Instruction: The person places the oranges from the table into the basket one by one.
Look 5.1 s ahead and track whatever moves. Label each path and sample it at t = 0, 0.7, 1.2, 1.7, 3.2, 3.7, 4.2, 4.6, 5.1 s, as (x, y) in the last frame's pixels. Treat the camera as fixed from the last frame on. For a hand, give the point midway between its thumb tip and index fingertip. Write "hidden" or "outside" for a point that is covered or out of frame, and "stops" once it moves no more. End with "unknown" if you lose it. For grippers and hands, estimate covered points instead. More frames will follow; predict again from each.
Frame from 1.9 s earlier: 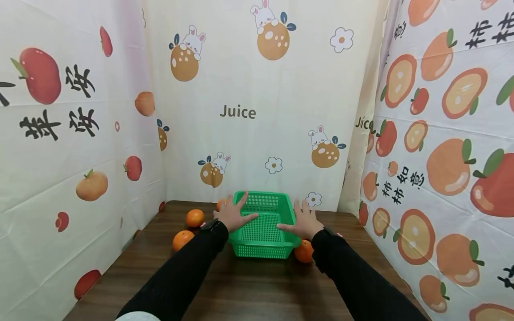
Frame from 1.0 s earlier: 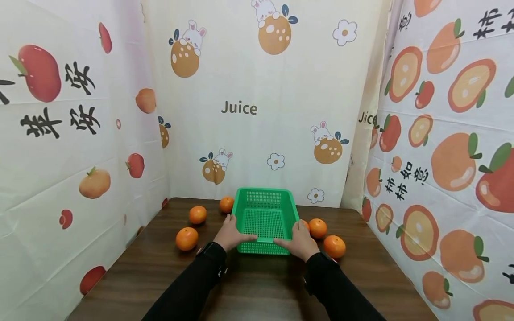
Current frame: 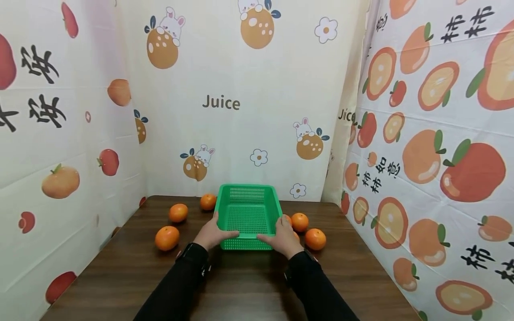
orange: (288, 244) (288, 244) (286, 244) (285, 243) (292, 235) (293, 229) (292, 224) (287, 219) (280, 219)
right hand: (268, 228) (289, 222) (281, 238) (281, 244) (289, 235) (290, 230) (289, 223) (282, 219) (276, 219)

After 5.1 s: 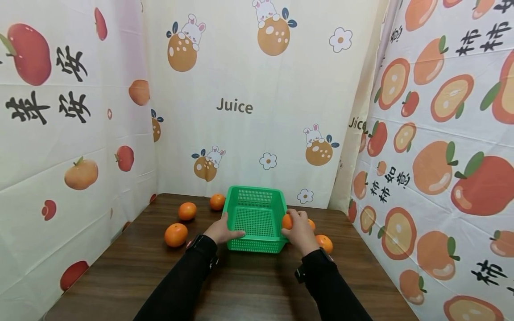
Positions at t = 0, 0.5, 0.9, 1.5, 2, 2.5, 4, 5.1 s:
orange: (290, 222) (287, 220) (282, 221) (277, 223) (274, 227) (273, 229) hidden (270, 233)
right hand: (285, 222) (281, 220) (277, 220) (271, 222) (268, 226) (267, 227) (266, 234) (267, 234)

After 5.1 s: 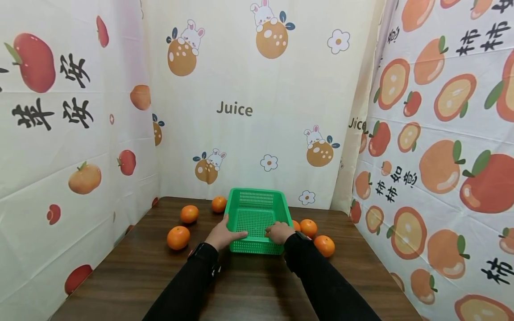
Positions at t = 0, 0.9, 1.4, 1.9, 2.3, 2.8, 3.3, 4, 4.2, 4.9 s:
right hand: (268, 234) (267, 234) (269, 230) (291, 218) (311, 223) (317, 236) (316, 245) (317, 246) (317, 247) (318, 240)

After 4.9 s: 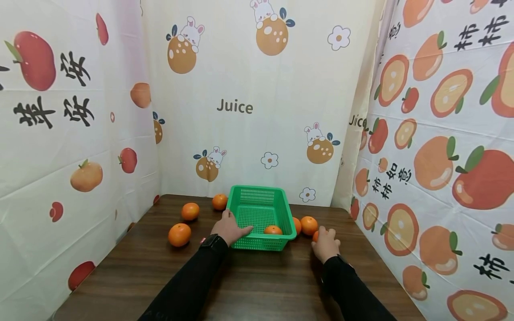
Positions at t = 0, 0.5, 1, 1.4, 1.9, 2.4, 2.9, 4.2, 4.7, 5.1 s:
orange: (320, 238) (318, 234) (317, 230) (315, 224) (311, 219) (305, 216) (294, 214) (269, 219) stops
right hand: (317, 237) (316, 230) (314, 226) (312, 223) (308, 217) (302, 213) (288, 212) (262, 219) stops

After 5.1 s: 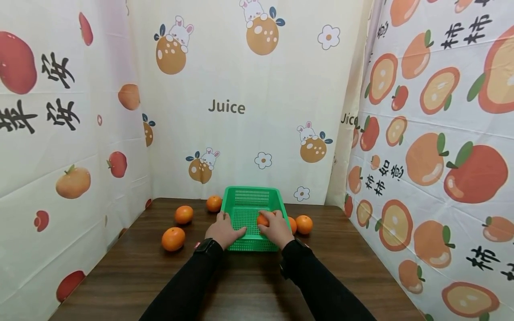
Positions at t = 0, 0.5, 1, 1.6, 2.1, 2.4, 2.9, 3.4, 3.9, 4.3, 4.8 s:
right hand: (258, 220) (262, 218) (264, 214) (262, 213) (261, 216) (261, 218) (263, 220) (263, 224) (263, 223) (264, 215) (293, 207)

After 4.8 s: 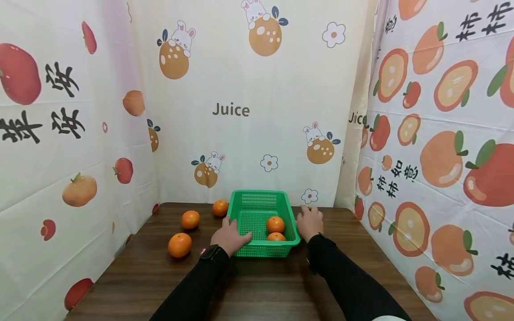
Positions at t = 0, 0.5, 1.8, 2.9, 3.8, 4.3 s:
orange: hidden hidden hidden (312, 249) (312, 240) (313, 231)
right hand: (301, 211) (306, 215) (309, 235) (306, 250) (307, 241) (309, 230)

